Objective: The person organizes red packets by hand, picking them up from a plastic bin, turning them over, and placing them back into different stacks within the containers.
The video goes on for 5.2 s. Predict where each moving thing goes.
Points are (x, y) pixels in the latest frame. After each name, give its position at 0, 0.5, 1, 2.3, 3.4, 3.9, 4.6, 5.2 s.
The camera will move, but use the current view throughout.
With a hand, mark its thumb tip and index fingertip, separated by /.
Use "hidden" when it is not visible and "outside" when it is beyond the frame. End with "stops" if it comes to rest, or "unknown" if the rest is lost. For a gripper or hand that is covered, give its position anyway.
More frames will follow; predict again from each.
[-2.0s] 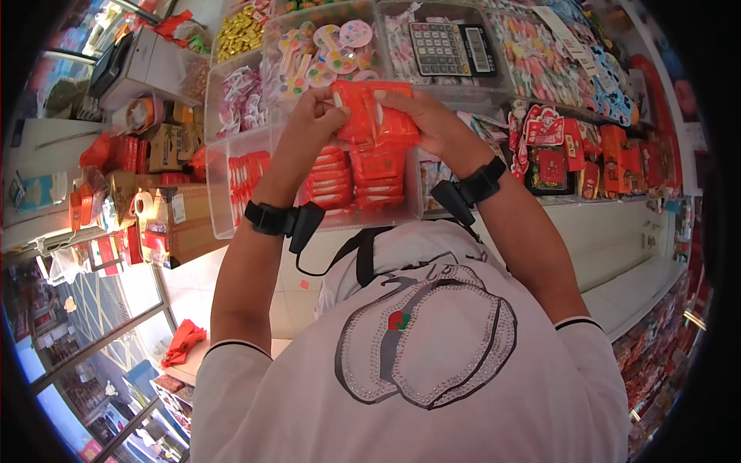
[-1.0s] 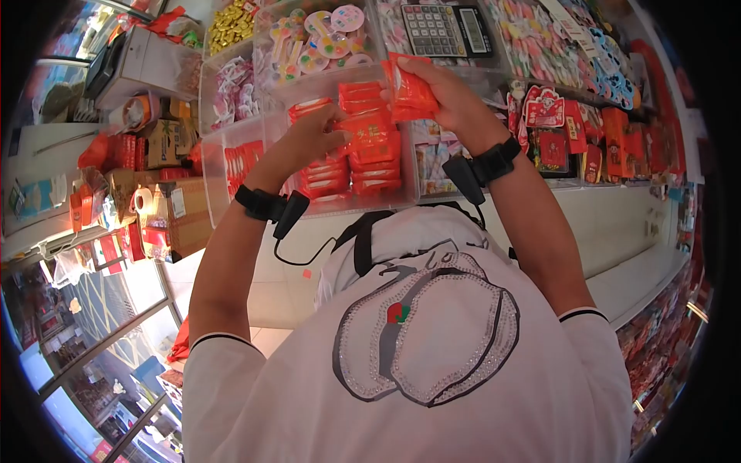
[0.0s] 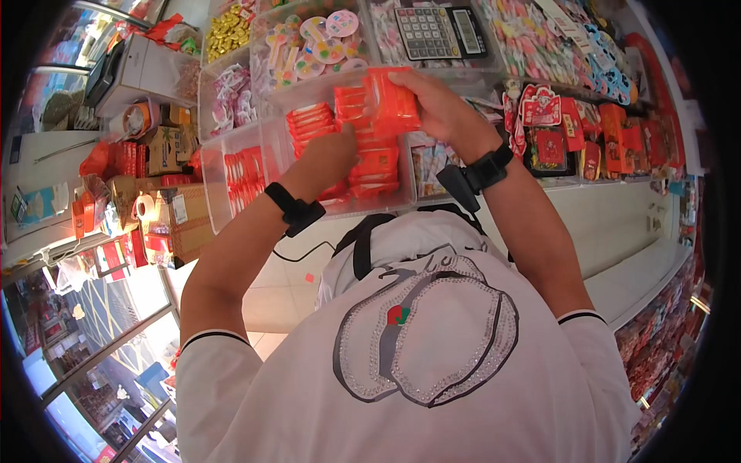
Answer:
red packet with gold print: (394, 101) (389, 124) (388, 138) (412, 117) (399, 123) (376, 107) (380, 175) (379, 184)
red packet: hidden (363, 120) (363, 132) (376, 163) (378, 174) (376, 175) hidden hidden
left hand: (354, 159)/(346, 137) (364, 132)/(370, 83) (358, 138)/(366, 101) (359, 161)/(357, 156) (358, 172)/(350, 149) (363, 126)/(363, 131) (363, 176)/(363, 175) (363, 183)/(347, 174)
right hand: (391, 75)/(373, 77) (376, 83)/(359, 92) (366, 87)/(346, 108) (402, 92)/(389, 92) (397, 100)/(389, 96) (387, 91)/(386, 91) (398, 86)/(392, 91) (394, 87)/(389, 96)

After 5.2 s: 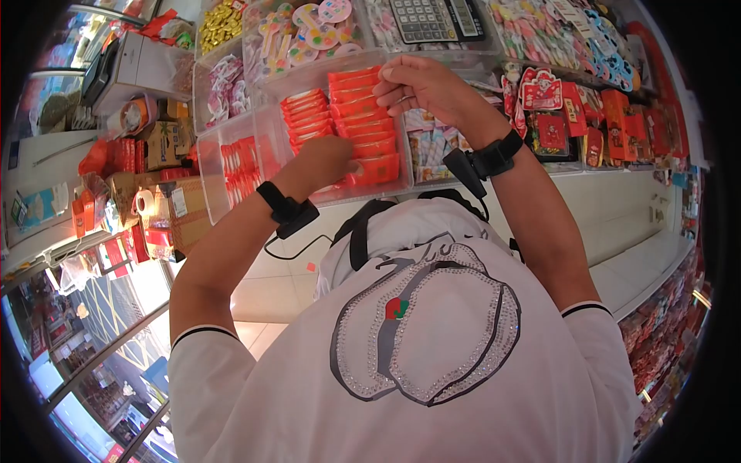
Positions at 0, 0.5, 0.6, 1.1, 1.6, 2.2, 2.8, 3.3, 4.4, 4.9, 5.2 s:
bunch of red packets: (239, 154) (239, 154) (239, 154) (239, 154) (239, 154) (239, 154) (239, 154) (239, 154) (249, 144) (242, 143) (199, 153)
left hand: (359, 169)/(343, 160) (354, 161)/(334, 161) (354, 161)/(335, 162) (311, 101)/(299, 120) (258, 161)/(264, 162) (317, 163)/(310, 156) (236, 202)/(234, 200) (251, 152)/(233, 153) (280, 147)/(256, 136) (271, 139)/(251, 134) (219, 142)/(207, 141)
right hand: (386, 69)/(382, 78) (383, 70)/(379, 78) (383, 70)/(379, 79) (396, 40)/(387, 53) (395, 71)/(389, 80) (405, 81)/(400, 89) (428, 83)/(419, 92) (435, 90)/(426, 95) (417, 103)/(410, 110) (417, 104)/(410, 111) (380, 91)/(378, 97)

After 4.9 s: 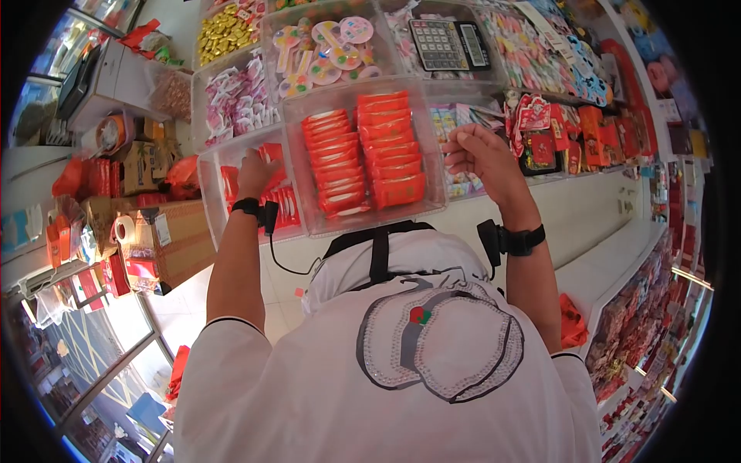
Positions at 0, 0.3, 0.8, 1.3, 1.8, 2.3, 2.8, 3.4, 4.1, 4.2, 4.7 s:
bunch of red packets: (264, 162) (231, 170) (499, 148) (621, 169) (612, 188) (556, 175) (523, 148) (525, 144) (528, 138) (531, 134) (551, 159)
red packet: hidden hidden hidden hidden (578, 145) (468, 104) (383, 113) (387, 110) (404, 105) (447, 107) (447, 107)
left hand: (278, 161)/(254, 154) (231, 161)/(214, 160) (333, 131)/(336, 131) (399, 109)/(390, 102) (398, 111)/(398, 99) (344, 101)/(340, 100) (317, 109)/(314, 103) (312, 118)/(314, 105) (338, 128)/(334, 105) (362, 135)/(358, 98) (415, 170)/(430, 109)
right hand: (462, 133)/(453, 138) (437, 119)/(429, 124) (358, 148)/(346, 103) (452, 96)/(410, 102) (457, 112)/(421, 123) (439, 118)/(405, 126) (460, 102)/(423, 103) unknown

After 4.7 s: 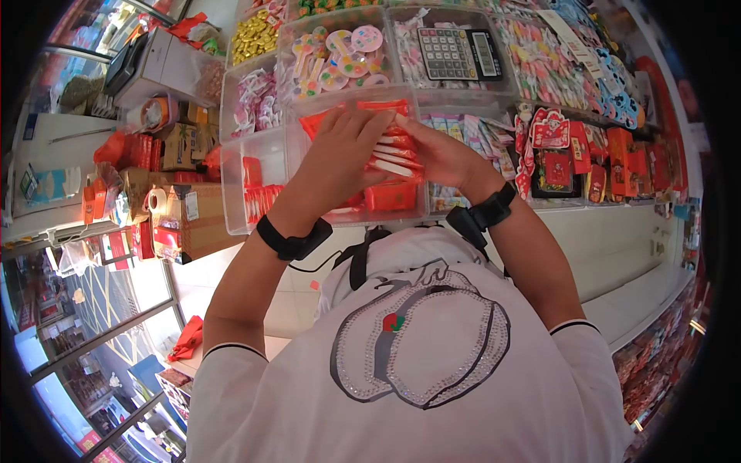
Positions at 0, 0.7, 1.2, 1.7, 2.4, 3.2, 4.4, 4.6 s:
bunch of red packets: (394, 153) (400, 141) (404, 145) (404, 144) (417, 128) (419, 128) (393, 134) (396, 137)
left hand: (384, 175)/(393, 116) (397, 159)/(380, 117) (391, 155)/(385, 130) (383, 167)/(380, 142) (319, 127)/(320, 122) (320, 122)/(323, 113) (378, 141)/(367, 115) (389, 158)/(382, 137)
right hand: (404, 112)/(373, 124) (421, 105)/(382, 122) (427, 105)/(386, 118) (417, 119)/(388, 119) (434, 103)/(411, 106) (437, 102)/(415, 105) (406, 109)/(386, 110) (402, 112)/(385, 113)

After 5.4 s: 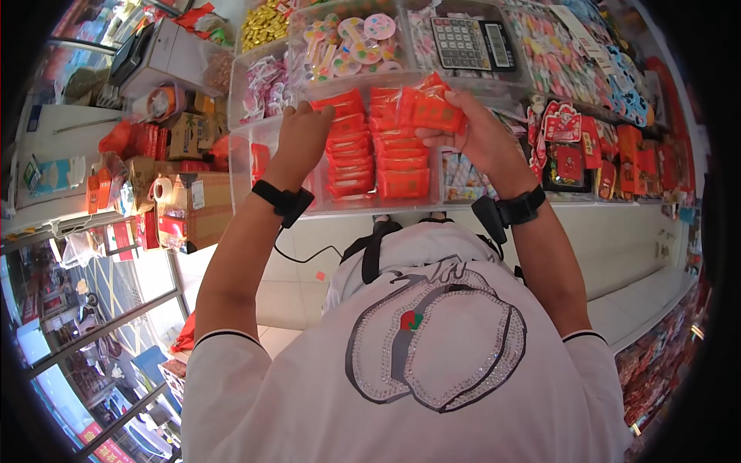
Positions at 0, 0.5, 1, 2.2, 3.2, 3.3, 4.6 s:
bunch of red packets: (431, 109) (425, 112) (418, 115) (372, 120) hidden hidden hidden
left hand: (320, 125)/(324, 120) (325, 126)/(328, 118) (338, 128)/(337, 114) (357, 129)/(344, 115) (344, 125)/(338, 122) (344, 125)/(338, 121) (352, 190)/(358, 157)
right hand: (452, 93)/(428, 97) (447, 97)/(424, 101) (435, 101)/(412, 96) (401, 105)/(384, 119) (417, 115)/(401, 128) (419, 116)/(403, 127) (487, 125)/(465, 134)

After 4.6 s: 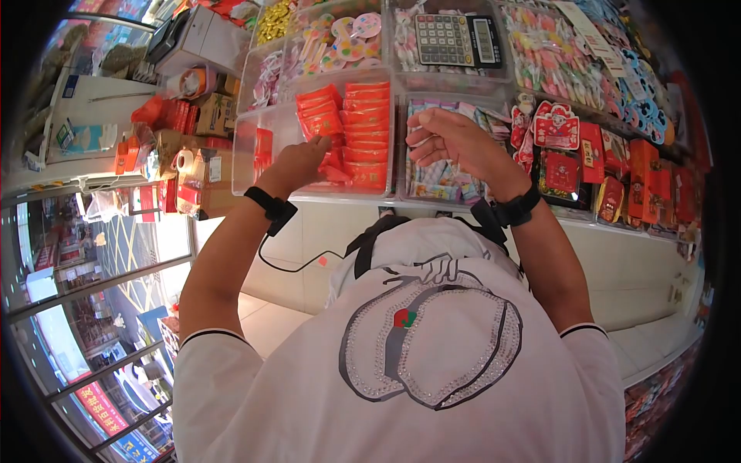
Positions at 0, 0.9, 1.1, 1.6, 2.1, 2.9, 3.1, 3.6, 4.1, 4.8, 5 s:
red packet: (330, 166) (284, 143) (272, 146) (259, 159) (243, 155) (235, 155) (228, 162) (233, 170) (230, 169) (234, 170) (238, 171)
red packet: hidden (309, 136) (301, 136) (291, 131) (292, 117) (296, 119) (306, 120) (313, 133) stops
left hand: (320, 175)/(328, 146) (296, 143)/(303, 138) (282, 145)/(292, 141) (261, 143)/(281, 133) (246, 146)/(265, 135) (240, 144)/(253, 137) (230, 153)/(242, 145) (237, 162)/(246, 153) (234, 159)/(247, 156) (237, 159)/(251, 157) (240, 162)/(254, 156)
right hand: (426, 116)/(411, 126) (311, 123)/(318, 123) (299, 124)/(306, 125) (289, 126)/(288, 129) (288, 113)/(291, 111) (295, 113)/(308, 110) (311, 114)/(318, 107) (318, 131)/(323, 123) (319, 129)/(327, 125) (321, 128)/(326, 118) (319, 128)/(320, 111)

